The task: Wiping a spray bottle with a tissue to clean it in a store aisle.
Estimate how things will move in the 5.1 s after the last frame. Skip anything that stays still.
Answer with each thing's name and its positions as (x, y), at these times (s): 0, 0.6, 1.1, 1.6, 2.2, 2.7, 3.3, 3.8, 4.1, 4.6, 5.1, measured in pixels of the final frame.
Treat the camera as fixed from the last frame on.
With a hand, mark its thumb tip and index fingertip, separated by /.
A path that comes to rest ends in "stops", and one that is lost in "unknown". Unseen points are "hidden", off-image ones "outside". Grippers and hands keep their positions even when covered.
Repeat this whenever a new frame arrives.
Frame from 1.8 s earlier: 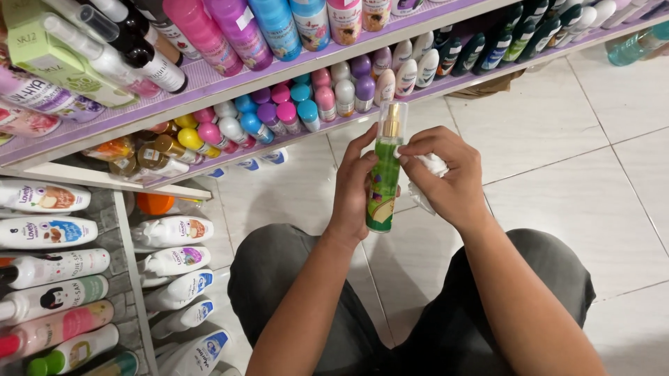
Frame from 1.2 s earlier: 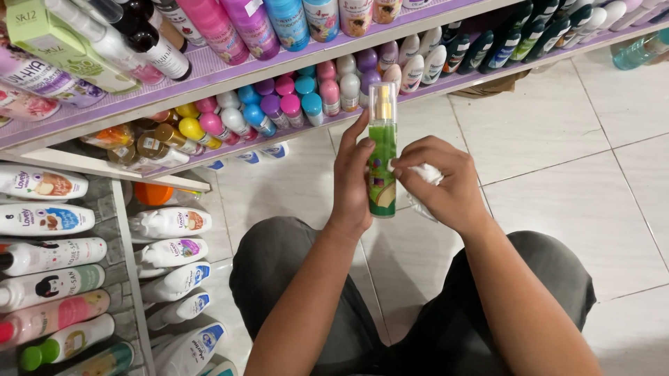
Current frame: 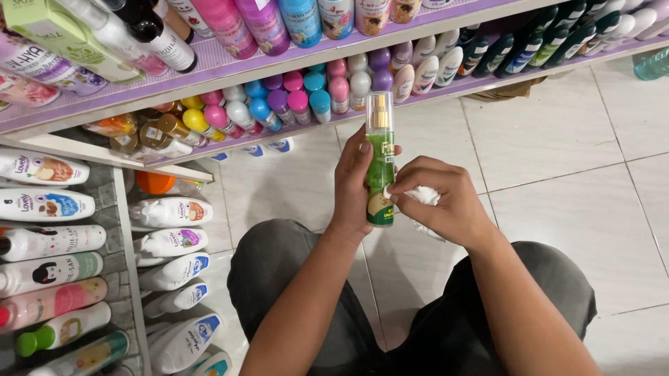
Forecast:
green spray bottle with clear cap: (379, 162) (369, 159) (355, 155) (368, 162) (380, 167) (385, 168) (378, 163) (356, 155) (390, 172) (396, 173) (373, 157)
crumpled white tissue: (423, 200) (414, 199) (399, 201) (412, 192) (422, 182) (426, 187) (416, 194) (404, 207) (433, 181) (439, 174) (419, 204)
left hand: (365, 142)/(371, 119) (350, 139)/(368, 126) (333, 136)/(349, 122) (347, 142)/(363, 130) (367, 152)/(382, 144) (363, 151)/(386, 141) (358, 144)/(382, 138) (334, 138)/(354, 128) (371, 150)/(392, 139) (373, 154)/(390, 138) (361, 135)/(374, 132)
right hand: (394, 196)/(393, 194) (387, 197)/(384, 196) (376, 201)/(370, 203) (382, 190)/(380, 188) (392, 171)/(392, 167) (393, 177)/(393, 174) (387, 190)/(385, 186) (379, 207)/(376, 207) (406, 166)/(403, 162) (414, 151)/(412, 148) (392, 204)/(389, 205)

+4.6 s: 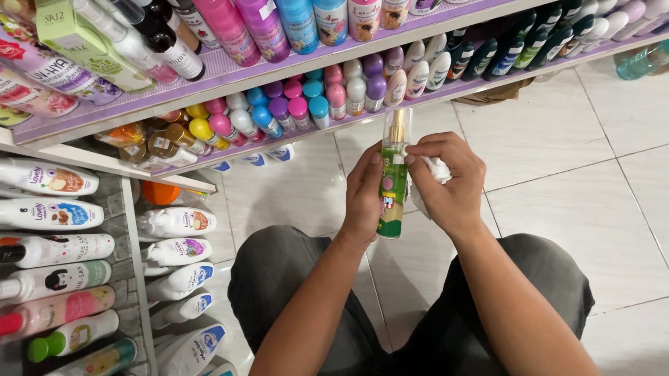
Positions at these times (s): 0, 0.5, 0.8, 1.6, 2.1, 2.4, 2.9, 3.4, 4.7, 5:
green spray bottle with clear cap: (393, 175) (371, 160) (388, 168) (381, 163) (351, 154) (352, 155) (352, 155) (392, 176) (403, 169) (392, 165)
crumpled white tissue: (434, 174) (416, 203) (429, 188) (418, 185) (395, 206) (398, 206) (398, 210) (426, 174) (441, 179) (421, 194)
left hand: (370, 158)/(386, 143) (358, 140)/(371, 137) (376, 155)/(388, 150) (364, 148)/(376, 135) (331, 139)/(341, 125) (331, 139)/(342, 126) (331, 139)/(341, 125) (380, 154)/(394, 141) (416, 195)/(394, 129) (397, 190)/(380, 126)
right hand: (410, 153)/(407, 150) (390, 205)/(387, 205) (402, 181)/(398, 179) (389, 176)/(389, 174) (375, 203)/(369, 206) (375, 207)/(371, 208) (374, 213)/(372, 215) (403, 160)/(398, 158) (414, 166)/(407, 166) (400, 189)/(395, 193)

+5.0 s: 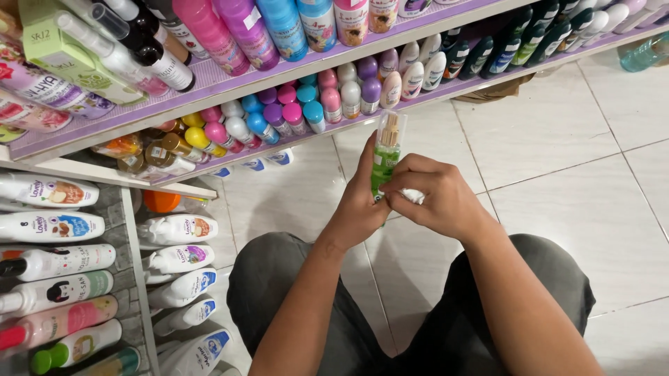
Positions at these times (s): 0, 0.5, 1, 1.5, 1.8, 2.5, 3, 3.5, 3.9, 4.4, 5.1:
green spray bottle with clear cap: (385, 167) (374, 176) (371, 171) (356, 167) (381, 174) (365, 167) (389, 182) (352, 171) (382, 192) (383, 189) (390, 187)
crumpled white tissue: (413, 195) (414, 194) (404, 201) (397, 222) (414, 192) (402, 220) (423, 192) (394, 232) (416, 196) (417, 192) (427, 187)
left hand: (391, 192)/(372, 129) (370, 174)/(367, 139) (359, 157)/(364, 136) (338, 150)/(348, 147) (361, 156)/(378, 155) (345, 150)/(368, 147) (373, 165)/(389, 154) (331, 157)/(343, 145) (364, 170)/(376, 157) (366, 166)/(382, 159) (372, 163)/(392, 158)
right hand: (393, 191)/(388, 195) (384, 190)/(382, 188) (381, 189)/(377, 191) (373, 211)/(370, 221) (392, 175)/(384, 174) (376, 210)/(374, 216) (397, 175)/(394, 175) (370, 226)/(371, 236) (391, 179)/(386, 178) (393, 173)/(388, 173) (406, 167)/(404, 167)

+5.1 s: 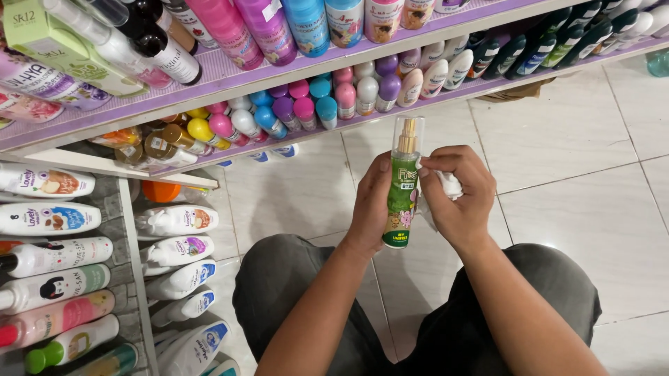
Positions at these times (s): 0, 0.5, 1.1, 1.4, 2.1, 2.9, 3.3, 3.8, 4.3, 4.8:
green spray bottle with clear cap: (402, 185) (375, 174) (379, 180) (391, 188) (386, 188) (361, 177) (369, 175) (379, 173) (384, 171) (389, 180)
crumpled white tissue: (444, 188) (421, 213) (421, 207) (434, 193) (422, 204) (399, 247) (411, 227) (418, 221) (416, 208) (431, 202)
left hand: (386, 159)/(407, 153) (356, 148)/(380, 156) (358, 156)/(377, 155) (378, 163)/(394, 160) (369, 163)/(389, 163) (339, 160)/(360, 160) (343, 149)/(361, 136) (362, 155)/(371, 141) (364, 152)/(383, 132) (372, 159)/(387, 141)
right hand: (423, 165)/(421, 165) (390, 199)/(387, 204) (393, 197)/(390, 198) (406, 174)/(405, 175) (394, 190)/(388, 191) (373, 236)/(375, 244) (382, 217)/(376, 221) (388, 205)/(382, 210) (387, 190)/(381, 191) (409, 179)/(402, 182)

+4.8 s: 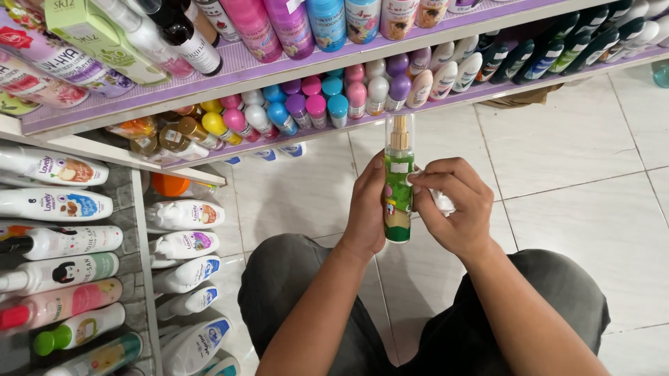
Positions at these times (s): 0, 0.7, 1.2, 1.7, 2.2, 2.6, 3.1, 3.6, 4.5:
green spray bottle with clear cap: (398, 181) (368, 163) (415, 180) (402, 178) (389, 171) (377, 165) (391, 172) (376, 167) (425, 204)
crumpled white tissue: (440, 203) (411, 232) (448, 196) (442, 197) (429, 206) (418, 220) (424, 210) (419, 218) (476, 198)
left hand: (383, 159)/(397, 143) (349, 148)/(364, 133) (405, 166)/(411, 141) (380, 164)/(394, 150) (367, 152)/(383, 134) (357, 148)/(366, 129) (371, 154)/(377, 134) (353, 145)/(362, 136) (412, 181)/(437, 173)
right hand: (419, 180)/(412, 182) (389, 219)/(388, 228) (428, 171)/(421, 169) (416, 179)/(410, 178) (402, 192)/(396, 192) (396, 207)/(390, 215) (399, 195)/(393, 196) (393, 206)/(389, 210) (454, 170)/(455, 168)

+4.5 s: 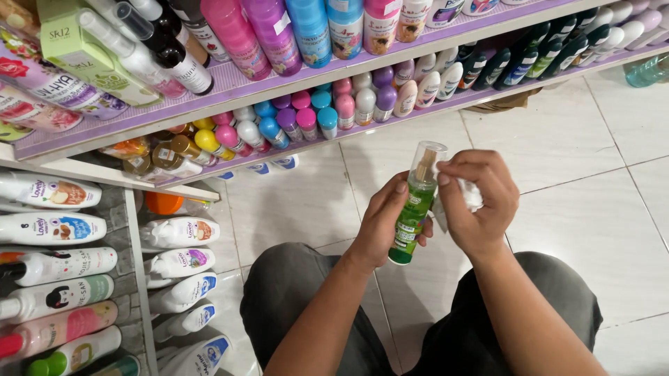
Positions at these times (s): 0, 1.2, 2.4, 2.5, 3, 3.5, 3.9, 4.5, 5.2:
green spray bottle with clear cap: (415, 206) (271, 69) hidden hidden hidden outside outside outside hidden
crumpled white tissue: (463, 197) hidden hidden hidden outside outside outside outside hidden
left hand: (401, 184)/(425, 175) (237, 103)/(292, 56) unknown

